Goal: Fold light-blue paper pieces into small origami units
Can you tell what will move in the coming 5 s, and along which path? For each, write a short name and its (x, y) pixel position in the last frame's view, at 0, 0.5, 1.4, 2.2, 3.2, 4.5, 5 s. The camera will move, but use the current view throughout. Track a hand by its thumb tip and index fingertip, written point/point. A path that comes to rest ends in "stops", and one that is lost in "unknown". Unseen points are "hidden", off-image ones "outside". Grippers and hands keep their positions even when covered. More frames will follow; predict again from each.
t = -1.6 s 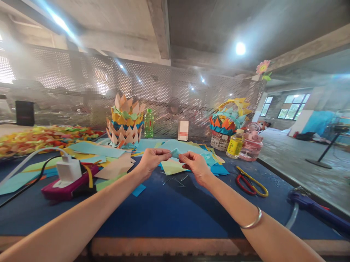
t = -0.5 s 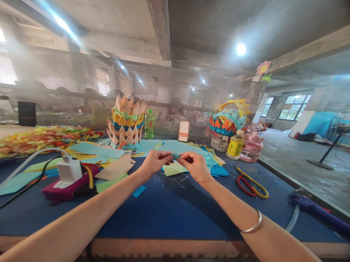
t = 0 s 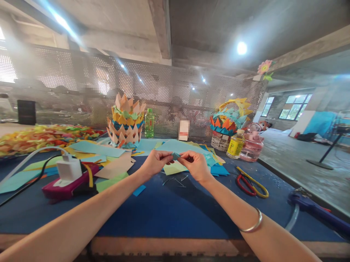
left hand: (175, 158)/(178, 158) (175, 158)/(178, 160) (172, 155)/(175, 158) (170, 153)/(174, 156) (173, 156)/(174, 160) stops

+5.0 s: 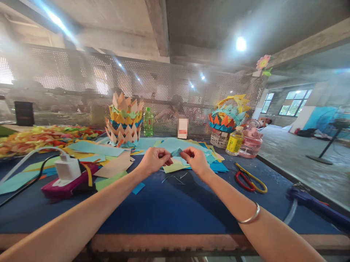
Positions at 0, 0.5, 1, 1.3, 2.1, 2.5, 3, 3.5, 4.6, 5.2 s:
small folded light-blue paper piece: (176, 152) (177, 151) (177, 151) (176, 151) (175, 154) (174, 156) (173, 156) (172, 159) (175, 158) (174, 155)
left hand: (172, 156)/(172, 160) (172, 154)/(172, 157) (171, 155)/(171, 157) (171, 155)/(170, 158) (172, 151)/(173, 152) (173, 155)/(171, 160) (174, 158)/(171, 164) (173, 162)/(173, 166) (174, 159)/(173, 156) (173, 157)/(171, 157)
right hand: (179, 153)/(182, 156) (181, 151)/(183, 155) (181, 151)/(184, 155) (181, 152)/(184, 155) (178, 155)/(181, 158) (174, 159)/(179, 161) (175, 158)/(177, 160) (175, 158)/(174, 160) (175, 161)/(177, 163) (177, 158)/(177, 155)

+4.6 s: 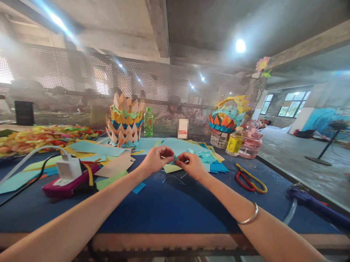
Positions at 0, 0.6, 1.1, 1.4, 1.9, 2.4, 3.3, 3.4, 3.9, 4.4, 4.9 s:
right hand: (175, 161)/(178, 163) (178, 158)/(178, 155) (179, 157)/(178, 155) (179, 158)/(178, 156) (179, 157)/(177, 157) (180, 157)/(176, 158) (176, 156)/(177, 160) (176, 156)/(178, 161) (178, 155)/(180, 160) (177, 156)/(179, 160) (172, 162)/(183, 165)

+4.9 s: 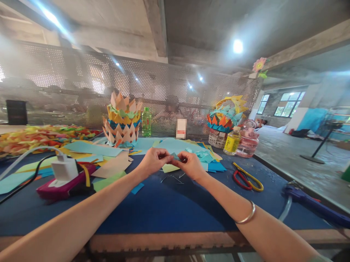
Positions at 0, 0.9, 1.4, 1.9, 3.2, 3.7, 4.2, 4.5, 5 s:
small folded light-blue paper piece: (175, 156) (173, 155) (172, 153) (180, 152) (189, 150) hidden hidden hidden hidden
light-blue rectangular paper sheet: hidden hidden hidden hidden hidden (175, 153) (181, 152) (182, 161) (173, 155)
left hand: (174, 158)/(171, 163) (172, 156)/(170, 159) (172, 155)/(169, 158) (173, 156)/(168, 162) (175, 154)/(173, 162) (172, 154)/(171, 155) stops
right hand: (170, 162)/(181, 165) (175, 158)/(177, 160) (175, 155)/(178, 159) (186, 151)/(185, 154) (188, 154)/(186, 155) (183, 158)/(176, 143) (186, 152)/(192, 159) (190, 157)/(199, 161) (183, 151)/(182, 156)

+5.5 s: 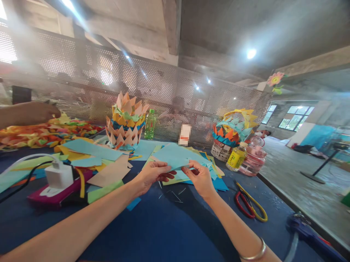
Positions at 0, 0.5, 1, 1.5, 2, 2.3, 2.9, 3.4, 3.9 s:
left hand: (175, 168)/(175, 171) (178, 169)/(179, 163) (176, 168)/(176, 171) (178, 170)/(177, 172) (178, 170)/(177, 171) (179, 170)/(178, 171) (178, 170)/(177, 171) (179, 171)/(176, 176) (177, 169)/(173, 175)
right hand: (183, 168)/(184, 172) (185, 166)/(186, 170) (181, 169)/(184, 168) (181, 168)/(183, 176) (182, 167)/(186, 177) (183, 167)/(187, 178) (179, 170)/(183, 177) (179, 170)/(182, 175) (181, 169)/(186, 176)

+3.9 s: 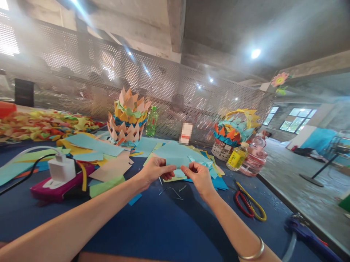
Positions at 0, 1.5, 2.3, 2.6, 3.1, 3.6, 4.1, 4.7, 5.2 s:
left hand: (178, 167)/(174, 172) (174, 164)/(165, 169) (176, 167)/(168, 172) (178, 171)/(173, 175) (175, 170)/(170, 173) (174, 169)/(168, 171) (173, 158)/(170, 164) (174, 161)/(172, 167) (177, 170)/(178, 166)
right hand: (182, 167)/(186, 173) (184, 169)/(184, 172) (182, 166)/(183, 165) (179, 171)/(181, 176) (182, 170)/(185, 175) (184, 169)/(189, 176) (184, 168)/(188, 173) (184, 169)/(186, 173) (182, 172)/(184, 176)

